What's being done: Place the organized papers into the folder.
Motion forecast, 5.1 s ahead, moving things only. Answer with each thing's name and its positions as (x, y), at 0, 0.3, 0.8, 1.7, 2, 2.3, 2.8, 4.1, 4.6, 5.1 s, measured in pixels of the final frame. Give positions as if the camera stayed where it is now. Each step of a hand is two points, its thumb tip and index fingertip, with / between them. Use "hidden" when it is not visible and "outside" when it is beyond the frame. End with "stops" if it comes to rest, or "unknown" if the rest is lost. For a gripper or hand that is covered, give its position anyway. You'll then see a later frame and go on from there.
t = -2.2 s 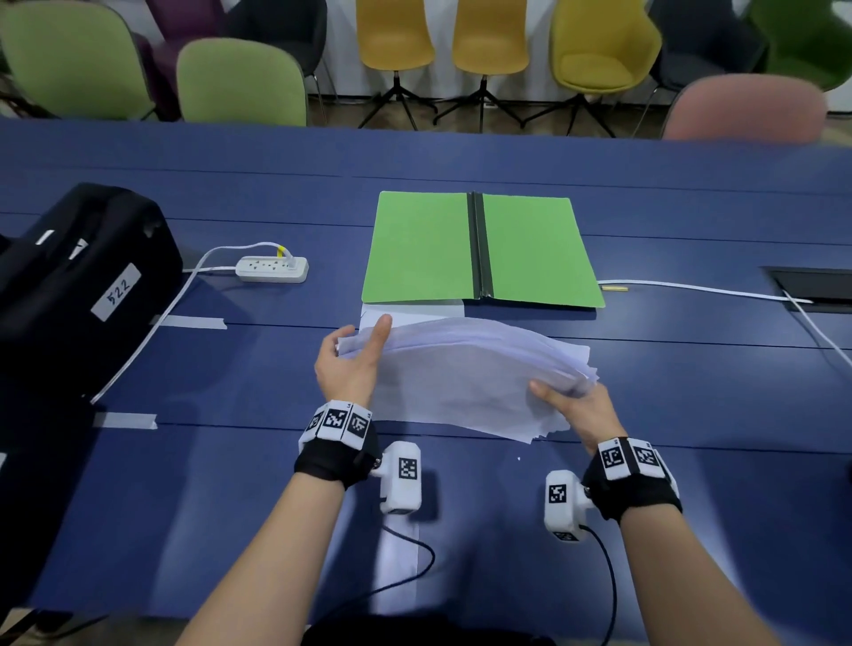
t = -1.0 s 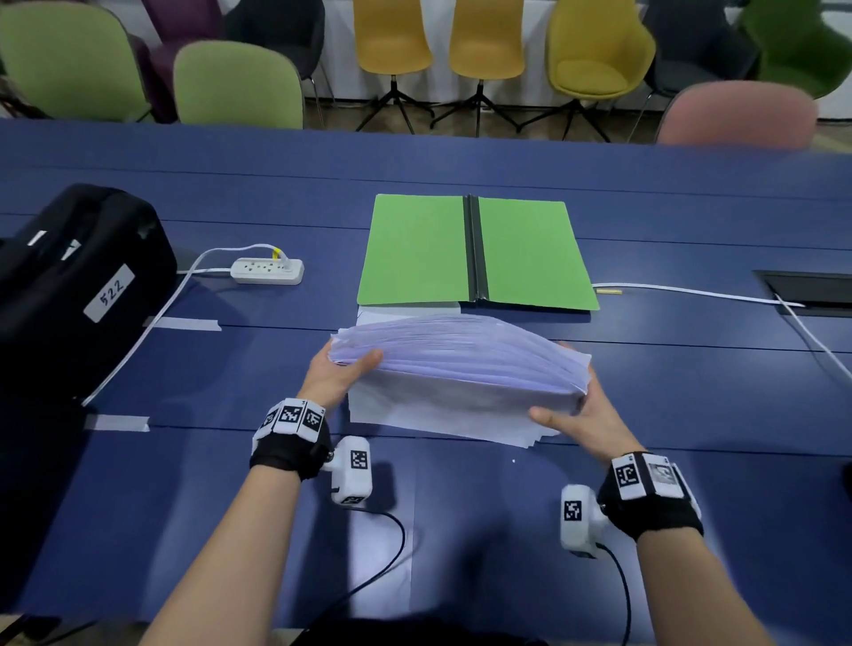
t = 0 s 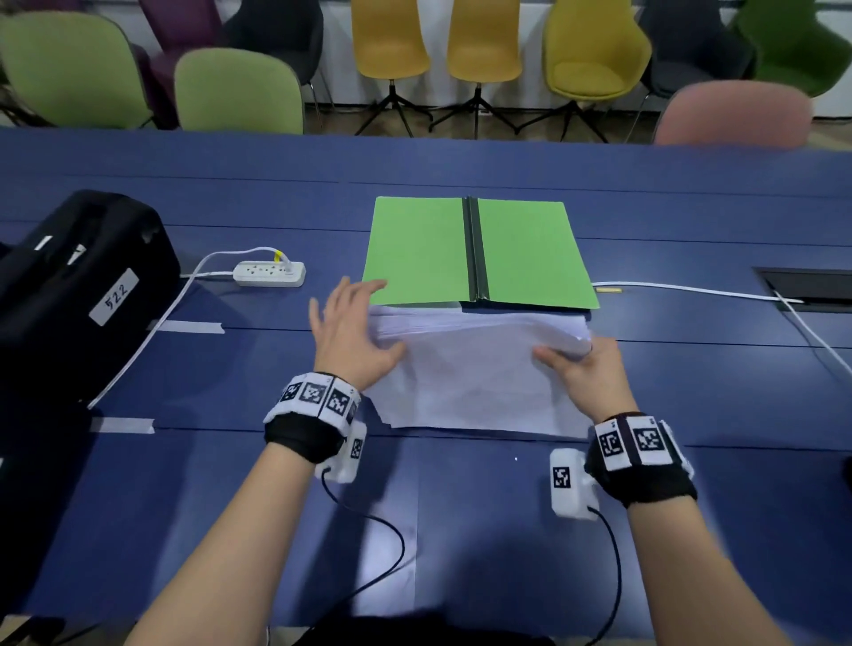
stack of white papers: (477, 370) (491, 362) (465, 342) (432, 423) (430, 405) (430, 404) (434, 415) (438, 422) (433, 424) (437, 432)
left hand: (405, 346)/(389, 292) (474, 338)/(455, 344) (401, 303)/(404, 300) (385, 409)/(375, 399) (384, 397)/(381, 389) (401, 395)/(373, 392) (401, 415)/(391, 406) (400, 422)/(382, 417) (400, 431)/(379, 415) (397, 442)/(378, 426)
right hand: (534, 349)/(538, 344) (505, 314)/(522, 313) (544, 334)/(543, 312) (482, 423)/(481, 413) (489, 413)/(495, 399) (477, 414)/(487, 400) (464, 432)/(469, 410) (481, 425)/(491, 414) (458, 428)/(463, 414) (474, 424)/(494, 416)

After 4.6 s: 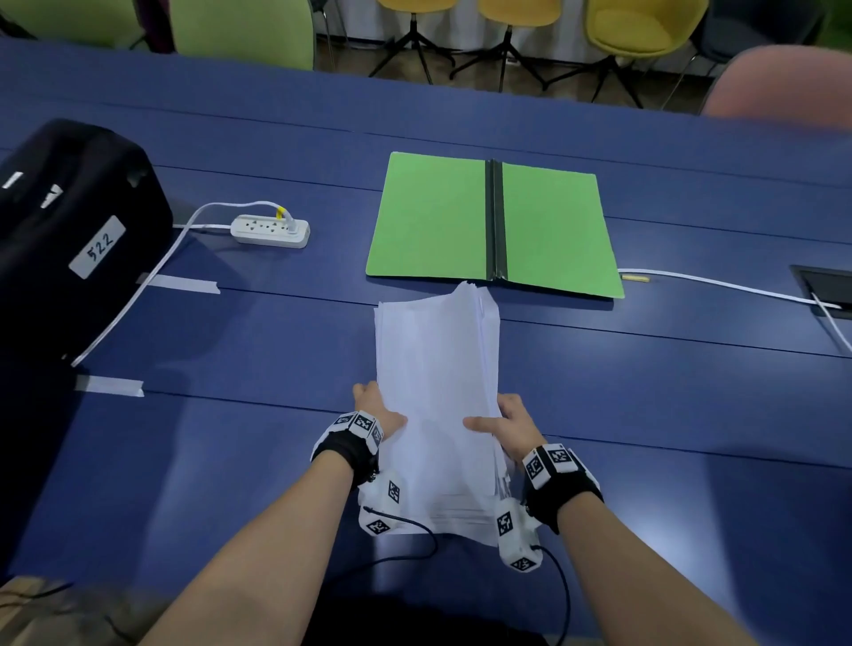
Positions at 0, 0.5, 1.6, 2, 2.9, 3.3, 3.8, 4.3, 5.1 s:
stack of white papers: (438, 410) (441, 420) (478, 325) (476, 335) (484, 344) (483, 346) (482, 343) (477, 346) (493, 385)
left hand: (403, 414)/(382, 395) (399, 425)/(380, 407) (432, 347)/(422, 300) (436, 346)/(428, 294) (400, 252)/(424, 268) (425, 258)/(432, 282) (415, 249)/(418, 285) (416, 242)/(405, 273) (426, 266)/(408, 308)
right hand: (465, 419)/(471, 404) (483, 415)/(503, 408) (530, 363)/(539, 330) (543, 349)/(562, 300) (594, 278)/(577, 291) (610, 263)/(586, 289) (594, 277)/(567, 311) (548, 305)/(561, 294) (594, 348)/(567, 391)

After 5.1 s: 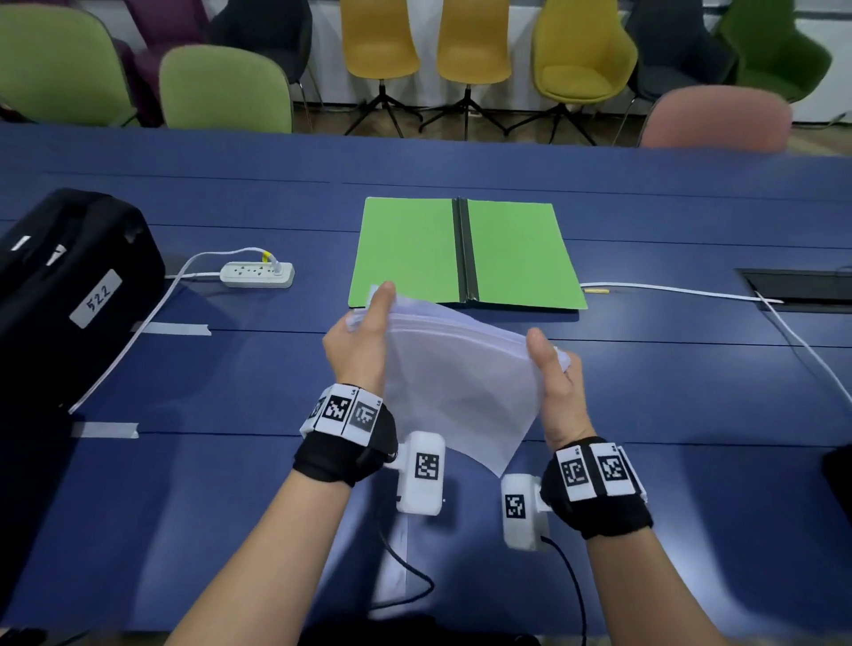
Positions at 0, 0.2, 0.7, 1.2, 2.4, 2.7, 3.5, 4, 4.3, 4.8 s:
stack of white papers: (459, 380) (459, 384) (457, 363) (459, 375) (451, 297) (456, 372) (454, 379) (454, 382) (449, 364) (446, 382)
left hand: (393, 284)/(381, 321) (393, 296)/(379, 329) (393, 257)/(379, 303) (396, 280)/(391, 320) (355, 312)/(354, 296) (383, 345)/(374, 344) (365, 321)/(357, 345) (367, 314)/(353, 346) (348, 299)/(341, 337) (362, 323)/(356, 347)
right hand: (533, 333)/(527, 382) (539, 344)/(502, 349) (510, 321)/(508, 345) (513, 336)/(523, 364) (536, 343)/(538, 335) (522, 382)/(528, 370) (539, 364)/(545, 363) (514, 400)/(530, 356) (523, 362)/(522, 354) (511, 372)/(516, 362)

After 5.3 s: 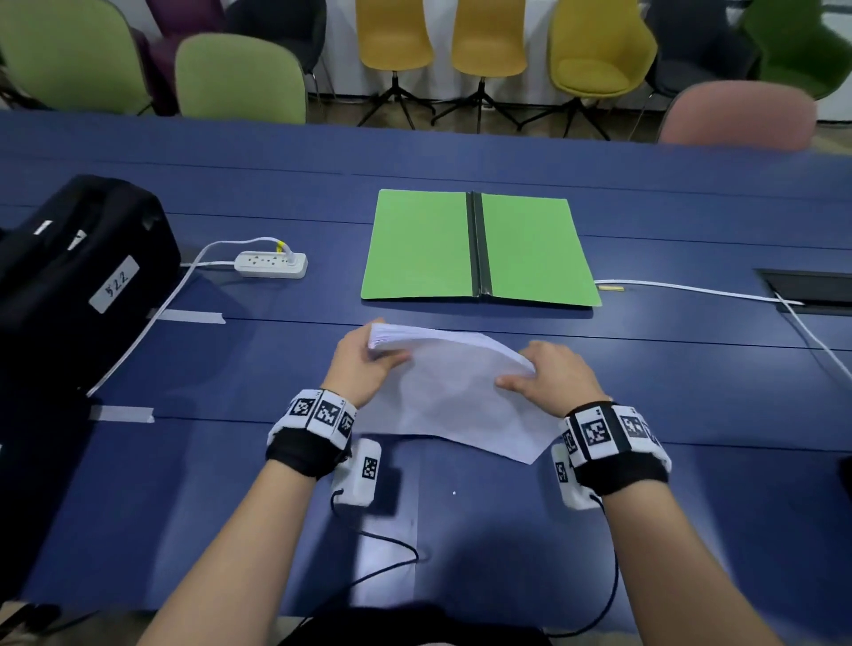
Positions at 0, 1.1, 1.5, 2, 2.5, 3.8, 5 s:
stack of white papers: (453, 389) (465, 357) (462, 358) (477, 371) (501, 356) (463, 368) (494, 288)
left hand: (408, 354)/(400, 349) (428, 288)/(420, 318) (420, 280)/(415, 321) (471, 314)/(470, 320) (352, 355)/(357, 356) (412, 356)/(404, 347) (410, 262)/(398, 232)
right hand: (495, 378)/(510, 378) (531, 295)/(508, 329) (532, 296)/(503, 328) (479, 356)/(492, 339) (571, 329)/(567, 332) (508, 373)/(518, 354) (552, 290)/(553, 288)

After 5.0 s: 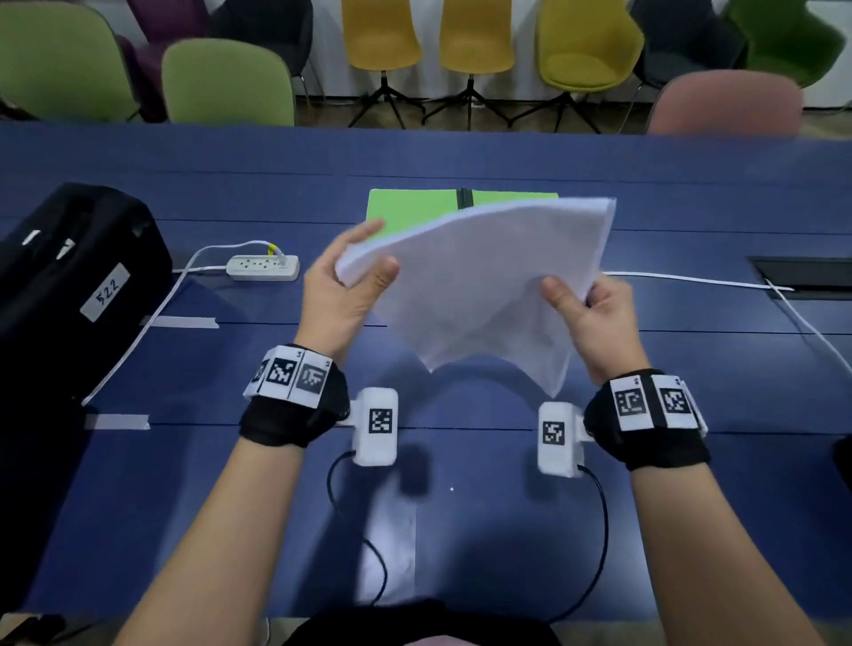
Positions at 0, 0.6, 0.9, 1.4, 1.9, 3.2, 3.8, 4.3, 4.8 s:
stack of white papers: (482, 282) (491, 340) (495, 332) (527, 341) (511, 351) (410, 364) (467, 374) (513, 335) (518, 346)
green folder with black spine: (459, 204) (459, 204) (459, 204) (459, 204) (459, 204) (477, 284) (490, 361) stops
left hand: (396, 259)/(384, 230) (444, 273)/(437, 301) (476, 267)/(462, 277) (485, 329)/(481, 327) (473, 342)/(472, 347) (379, 351)/(375, 345) (429, 361)/(427, 352) (476, 330)/(479, 325) (482, 367)/(472, 355)
right hand: (540, 283)/(540, 280) (560, 289)/(556, 325) (533, 292)/(533, 296) (566, 327)/(574, 321) (538, 346)/(540, 344) (521, 366)/(523, 361) (524, 404)/(519, 364) (549, 354)/(544, 334) (543, 365)/(551, 354)

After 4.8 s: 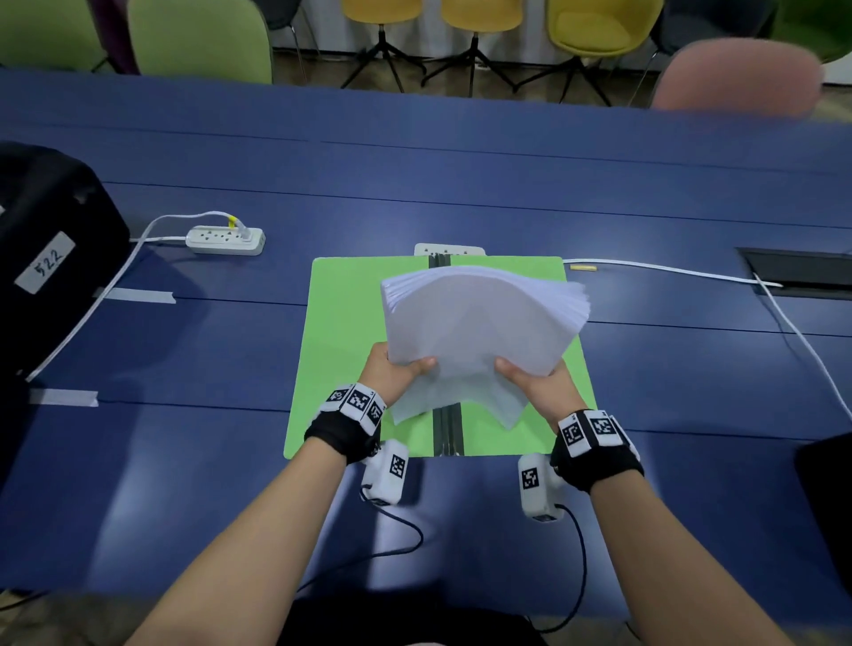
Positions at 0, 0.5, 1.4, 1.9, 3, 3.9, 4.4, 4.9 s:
stack of white papers: (473, 340) (492, 374) (472, 443) (466, 433) (475, 433) (476, 435) (500, 465) hidden
green folder with black spine: (445, 353) (430, 361) (398, 425) (403, 425) (404, 429) (393, 433) (443, 451) (496, 449)
left hand: (433, 360)/(426, 346) (354, 434)/(307, 396) (285, 478)/(230, 432) (281, 432)/(226, 439) (288, 419)/(241, 430) (285, 367)/(293, 383) (428, 405)/(438, 434) (429, 443)/(409, 435)
right hand: (497, 361)/(508, 349) (527, 366)/(529, 361) (513, 433)/(539, 433) (512, 427)/(526, 426) (507, 426)/(552, 424) (505, 405)/(537, 396) (442, 373)/(451, 359) (565, 440)/(572, 426)

